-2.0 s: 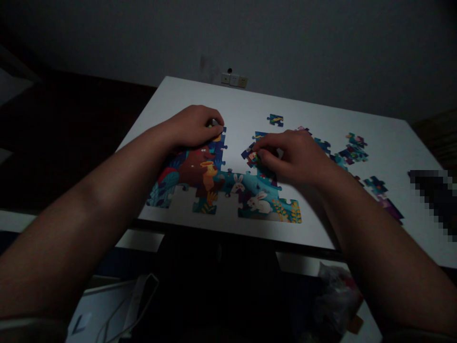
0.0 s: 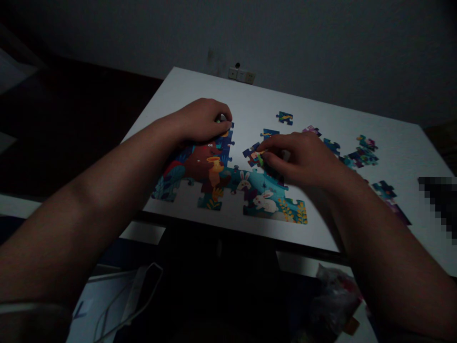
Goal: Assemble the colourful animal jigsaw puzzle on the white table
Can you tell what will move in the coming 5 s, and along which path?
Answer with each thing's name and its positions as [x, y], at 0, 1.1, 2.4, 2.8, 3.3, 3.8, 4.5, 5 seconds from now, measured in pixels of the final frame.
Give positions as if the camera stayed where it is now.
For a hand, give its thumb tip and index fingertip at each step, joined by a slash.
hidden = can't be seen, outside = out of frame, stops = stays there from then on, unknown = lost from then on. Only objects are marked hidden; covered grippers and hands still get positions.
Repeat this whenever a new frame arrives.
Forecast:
dark blue jigsaw piece with orange and pink figure: [254, 155] [255, 153] [259, 155] [258, 159] [244, 157] [241, 156] stops
right hand: [265, 159]/[255, 156] [264, 157]/[255, 156] [269, 156]/[257, 147] [267, 158]/[255, 154] [254, 154]/[244, 147] [251, 154]/[237, 149] [242, 161]/[232, 150] [240, 161]/[232, 151]

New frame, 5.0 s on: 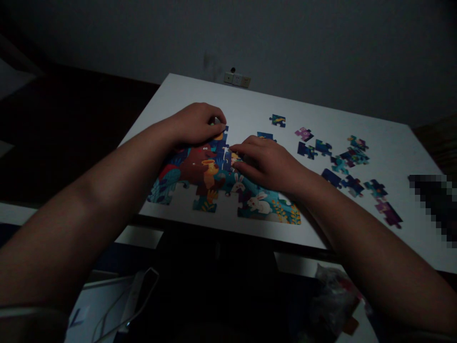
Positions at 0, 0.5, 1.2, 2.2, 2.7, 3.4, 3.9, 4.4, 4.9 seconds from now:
right hand: [235, 163]/[226, 153] [235, 163]/[226, 155] [236, 163]/[227, 154] [237, 164]/[228, 160] [238, 164]/[228, 161] [239, 165]/[229, 164] [240, 164]/[230, 163] stops

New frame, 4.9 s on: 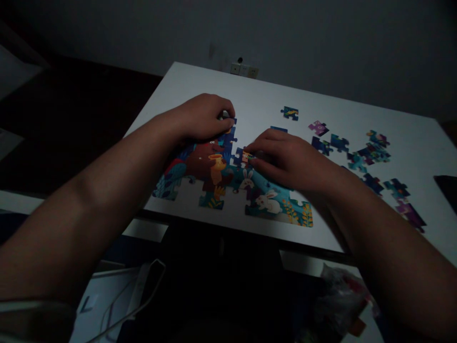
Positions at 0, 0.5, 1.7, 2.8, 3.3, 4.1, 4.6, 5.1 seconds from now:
left hand: [232, 128]/[235, 121] [233, 129]/[237, 121] [231, 128]/[236, 121] [231, 129]/[237, 121] [241, 129]/[240, 119] [243, 133]/[245, 120] [240, 132]/[240, 119] [242, 132]/[246, 119]

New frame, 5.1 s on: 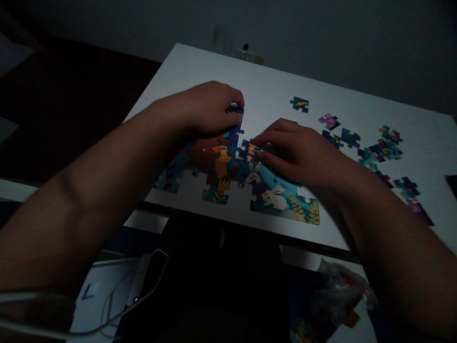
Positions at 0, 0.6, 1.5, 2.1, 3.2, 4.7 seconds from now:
left hand: [249, 123]/[253, 109] [242, 118]/[244, 110] [246, 119]/[244, 112] [244, 122]/[248, 110] [248, 128]/[252, 121] [244, 119]/[246, 117]

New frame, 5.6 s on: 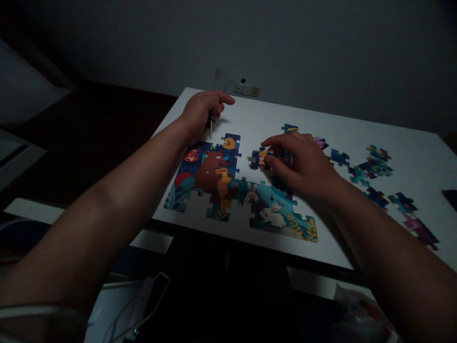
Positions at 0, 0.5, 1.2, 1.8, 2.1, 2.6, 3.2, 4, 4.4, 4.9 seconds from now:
dark blue jigsaw piece with orange and pink figure: [261, 160] [255, 161] [260, 154] [280, 150] [277, 150] [266, 157] [260, 164] [259, 167] [260, 171] [262, 173]
left hand: [226, 109]/[230, 105] [233, 126]/[234, 121] [235, 132]/[233, 130] [231, 132]/[231, 129] [229, 130]/[229, 127] [228, 131]/[229, 128] [230, 134]/[233, 130] stops
right hand: [266, 159]/[259, 150] [263, 160]/[253, 152] [270, 154]/[260, 146] [291, 141]/[282, 141] [289, 144]/[280, 144] [275, 149]/[267, 149] [266, 161]/[259, 156] [263, 168]/[257, 158] [263, 173]/[256, 165] [266, 176]/[259, 168]

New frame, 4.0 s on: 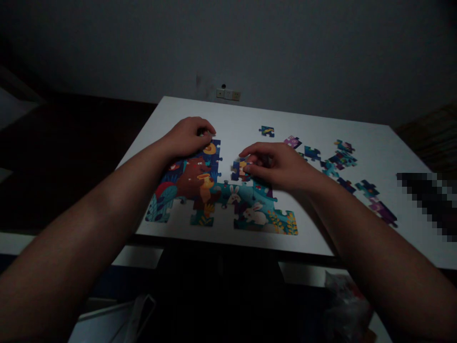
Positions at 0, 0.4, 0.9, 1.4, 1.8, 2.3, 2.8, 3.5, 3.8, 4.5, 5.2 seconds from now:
dark blue jigsaw piece with orange and pink figure: [241, 170] [243, 173] [245, 175] [253, 150] [287, 169] hidden hidden hidden [296, 183] [296, 183] hidden
blue-green jigsaw piece with yellow streak: [267, 131] [267, 131] [267, 131] [267, 131] [267, 131] [267, 131] [267, 131] [267, 131] [267, 131] [268, 137] [241, 147]
right hand: [243, 170]/[237, 161] [244, 175]/[237, 168] [247, 177]/[240, 170] [252, 147]/[251, 145] [279, 167]/[284, 170] [252, 205]/[239, 188] [246, 199]/[233, 182] [258, 200]/[241, 178] [278, 135]/[270, 131] [271, 143]/[265, 132] [248, 143]/[239, 144]

